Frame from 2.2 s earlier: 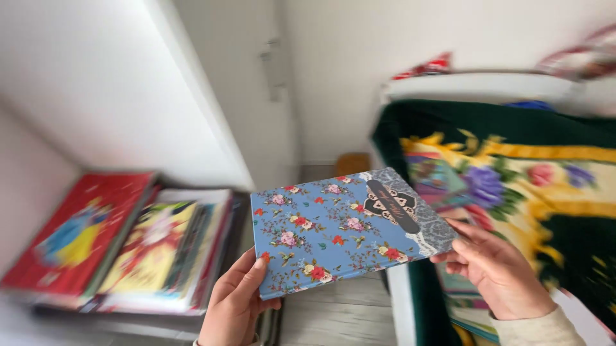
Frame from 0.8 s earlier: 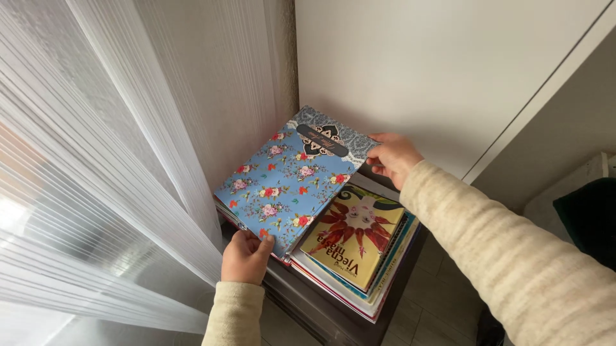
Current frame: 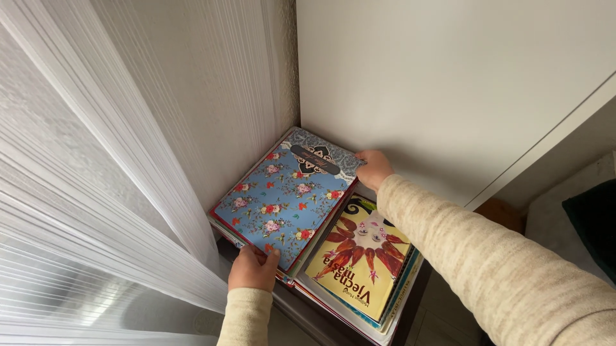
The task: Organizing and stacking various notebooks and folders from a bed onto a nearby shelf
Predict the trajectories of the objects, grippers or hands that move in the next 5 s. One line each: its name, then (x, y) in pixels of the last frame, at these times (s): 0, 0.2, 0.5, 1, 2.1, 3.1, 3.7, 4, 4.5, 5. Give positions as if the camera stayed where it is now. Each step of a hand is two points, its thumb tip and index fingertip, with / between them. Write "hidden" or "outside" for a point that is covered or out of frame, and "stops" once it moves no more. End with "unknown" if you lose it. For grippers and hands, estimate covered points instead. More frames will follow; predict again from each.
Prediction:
left hand: (277, 251)/(263, 263) (277, 251)/(264, 263) (278, 246)/(262, 262) (309, 247)/(311, 219) (309, 244)/(315, 217) (509, 342)/(508, 308) outside outside outside outside
right hand: (368, 177)/(355, 155) (363, 176)/(355, 157) (349, 179)/(348, 161) (334, 201)/(327, 184) (381, 226)/(373, 216) outside outside outside outside outside

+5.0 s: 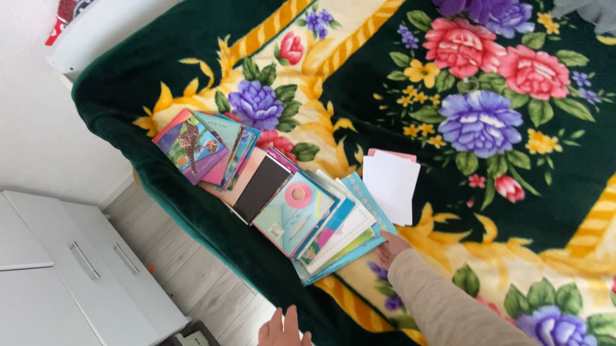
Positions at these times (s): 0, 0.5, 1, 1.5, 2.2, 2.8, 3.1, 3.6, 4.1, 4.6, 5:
turquoise Frozen-themed notebook: (373, 219) (372, 214) (364, 225) (349, 233) (272, 254) (223, 318) outside outside hidden outside outside
left hand: (310, 335)/(293, 308) (321, 324)/(303, 302) (320, 323)/(302, 302) (314, 318)/(297, 299) (225, 328)/(276, 303) outside outside outside unknown
right hand: (381, 232)/(382, 236) (378, 225)/(377, 228) (372, 221)/(372, 216) (363, 213)/(361, 208) (330, 215)/(349, 243) (305, 257)/(304, 245) (261, 282)/(259, 270) outside unknown

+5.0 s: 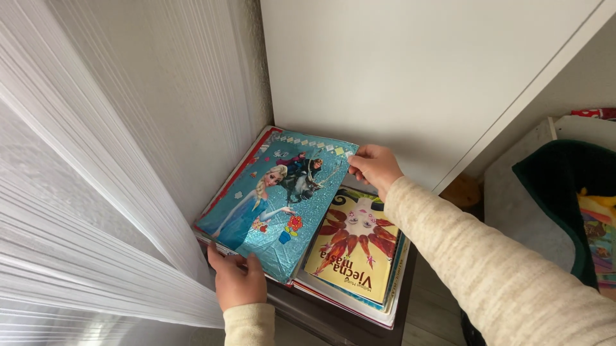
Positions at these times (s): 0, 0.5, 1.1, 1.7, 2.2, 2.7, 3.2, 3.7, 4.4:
turquoise Frozen-themed notebook: (278, 200) (277, 194) (273, 195) (266, 167) stops
left hand: (249, 257)/(208, 246) (301, 246)/(284, 218) (305, 247)/(303, 224) (333, 242)/(323, 214) (473, 281)/(474, 249) outside outside outside outside
right hand: (349, 160)/(352, 164) (343, 160)/(345, 162) (314, 213)/(313, 189) (371, 208)/(368, 194) (558, 265)/(547, 252) outside outside outside outside

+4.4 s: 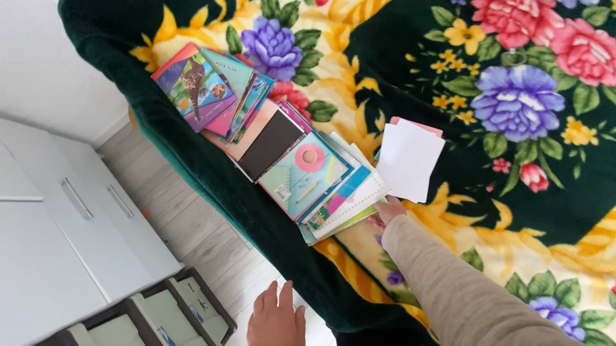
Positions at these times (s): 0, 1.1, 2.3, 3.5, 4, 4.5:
green butterfly book: (356, 218) (356, 234) (214, 303) outside outside outside
left hand: (303, 307)/(289, 286) (303, 281)/(287, 262) outside/(170, 338) outside outside outside
right hand: (375, 204)/(377, 194) (397, 238)/(397, 215) (284, 317)/(261, 247) outside outside outside

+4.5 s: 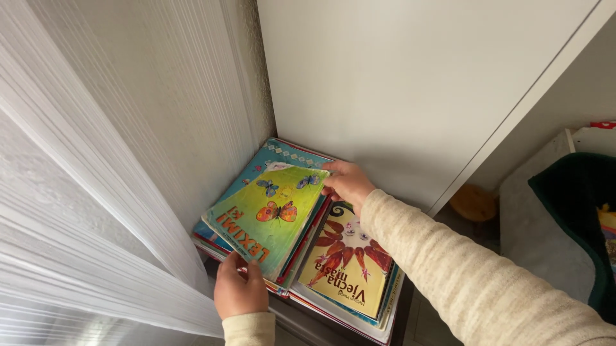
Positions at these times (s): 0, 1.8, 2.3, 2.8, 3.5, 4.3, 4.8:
right hand: (326, 182)/(320, 167) (542, 288)/(526, 274) outside outside outside outside outside

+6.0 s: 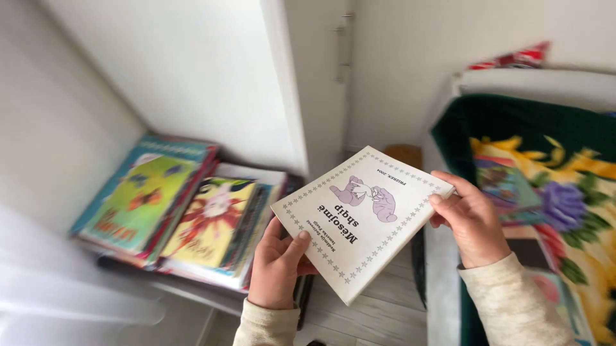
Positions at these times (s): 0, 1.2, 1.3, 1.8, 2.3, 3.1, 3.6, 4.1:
white Mësojmë shqip book: (359, 217) (97, 184) (107, 191) (138, 202) (134, 198) (210, 170) hidden hidden
left hand: (306, 233)/(304, 213) (67, 230)/(29, 213) (86, 235)/(53, 220) (124, 239)/(100, 232) (177, 234)/(168, 213) (333, 219)/(331, 200) (474, 298)/(474, 275) (500, 342)/(493, 322)
right hand: (434, 200)/(434, 177) (164, 147)/(160, 125) (166, 156)/(166, 136) (190, 171)/(194, 155) (186, 194)/(183, 187) (382, 203)/(375, 197) (558, 304)/(547, 297) outside

